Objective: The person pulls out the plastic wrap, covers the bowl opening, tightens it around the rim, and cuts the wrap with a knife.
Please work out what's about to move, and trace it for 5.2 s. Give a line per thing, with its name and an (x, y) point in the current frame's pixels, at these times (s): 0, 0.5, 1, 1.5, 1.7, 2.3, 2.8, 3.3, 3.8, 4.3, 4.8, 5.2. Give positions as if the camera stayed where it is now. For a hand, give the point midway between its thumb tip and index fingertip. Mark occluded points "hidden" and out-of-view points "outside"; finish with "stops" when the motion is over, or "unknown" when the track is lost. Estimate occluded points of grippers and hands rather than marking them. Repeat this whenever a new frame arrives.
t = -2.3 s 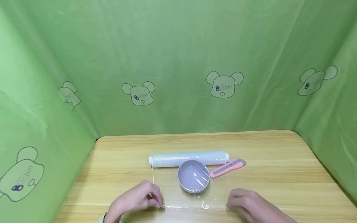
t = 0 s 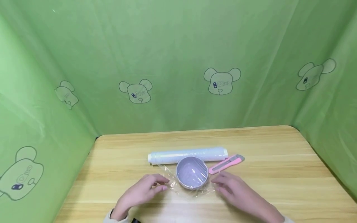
plastic wrap roll: (187, 155) (187, 155) (187, 155) (187, 155) (187, 155) (187, 155) (187, 155) (188, 156) (189, 156) (198, 153) (203, 152) (204, 152)
small purple bowl: (192, 173) (192, 173) (192, 173) (192, 173) (192, 173) (192, 173) (192, 172) (192, 173) (192, 173) (193, 169) (191, 164) (190, 161)
left hand: (178, 183) (187, 181) (192, 194) (185, 183) (181, 176) (186, 176) (185, 178) (193, 181) (195, 179) (197, 172) (195, 166) (193, 164)
right hand: (221, 184) (218, 181) (216, 182) (220, 177) (218, 177) (217, 177) (232, 156) (224, 154) (223, 154) (230, 157) (233, 161) (231, 167)

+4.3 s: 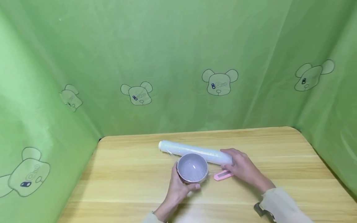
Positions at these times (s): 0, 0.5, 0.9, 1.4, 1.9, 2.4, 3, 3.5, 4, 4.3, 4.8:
plastic wrap roll: (197, 153) (202, 151) (203, 152) (201, 152) (202, 151) (201, 152) (201, 151) (202, 146) (203, 145) (204, 147) (204, 149)
small purple bowl: (192, 168) (191, 164) (190, 161) stops
left hand: (197, 172) (195, 166) (192, 164) (194, 163) (194, 162) (192, 163) (190, 163) (191, 163) stops
right hand: (230, 157) (232, 161) (230, 167) (227, 161) (227, 162) (222, 163) (222, 162) (225, 158) (227, 156) (228, 158) (228, 160)

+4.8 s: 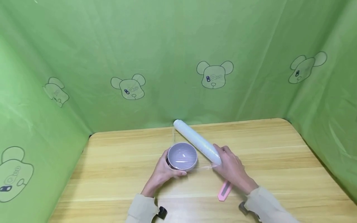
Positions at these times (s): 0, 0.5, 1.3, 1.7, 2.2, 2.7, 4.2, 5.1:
pink utility knife: (227, 188) (227, 188) (227, 188) (227, 188) (227, 188) (227, 188) (221, 170) (211, 153)
right hand: (223, 154) (221, 154) (218, 156) (218, 156) (222, 156) (222, 158) (238, 179) (226, 163)

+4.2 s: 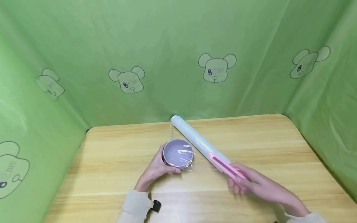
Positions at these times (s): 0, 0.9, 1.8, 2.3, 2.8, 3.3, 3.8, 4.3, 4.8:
plastic wrap roll: (201, 144) (201, 144) (201, 144) (201, 144) (201, 144) (206, 147) (213, 149) (218, 150) (218, 151)
small purple bowl: (178, 154) (178, 155) (178, 154) (182, 154) (184, 153) (183, 154) (186, 154) (190, 153) (190, 153)
pink utility knife: (228, 168) (217, 150) (210, 135) (228, 136) (233, 128) (214, 130) (222, 131) (227, 134) (226, 130)
left hand: (184, 155) (184, 155) (183, 155) (187, 155) (190, 154) (189, 154) (191, 154) (195, 153) (195, 153)
right hand: (239, 174) (227, 158) (217, 138) (228, 141) (231, 137) (216, 144) (224, 144) (229, 145) (235, 138)

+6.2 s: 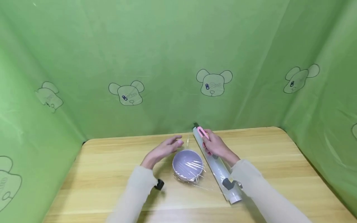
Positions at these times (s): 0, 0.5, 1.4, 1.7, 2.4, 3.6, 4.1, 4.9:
pink utility knife: (204, 135) (203, 134) (202, 134) (202, 133) (200, 133) (202, 138) (203, 142) (207, 146)
left hand: (190, 139) (199, 133) stops
right hand: (211, 133) (211, 132) (211, 133) (209, 132) (208, 133) (211, 137) (212, 140) (217, 145)

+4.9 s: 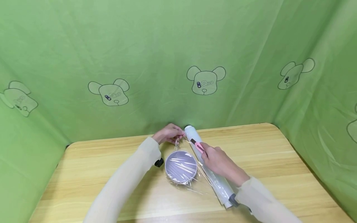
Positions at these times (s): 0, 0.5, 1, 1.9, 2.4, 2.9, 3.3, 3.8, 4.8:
pink utility knife: (200, 147) (202, 150) (199, 148) (201, 146) (206, 146) (205, 144) (206, 148) (209, 154) (216, 165)
right hand: (210, 146) (212, 149) (208, 148) (209, 149) (213, 145) (213, 144) (213, 147) (217, 153) (224, 164)

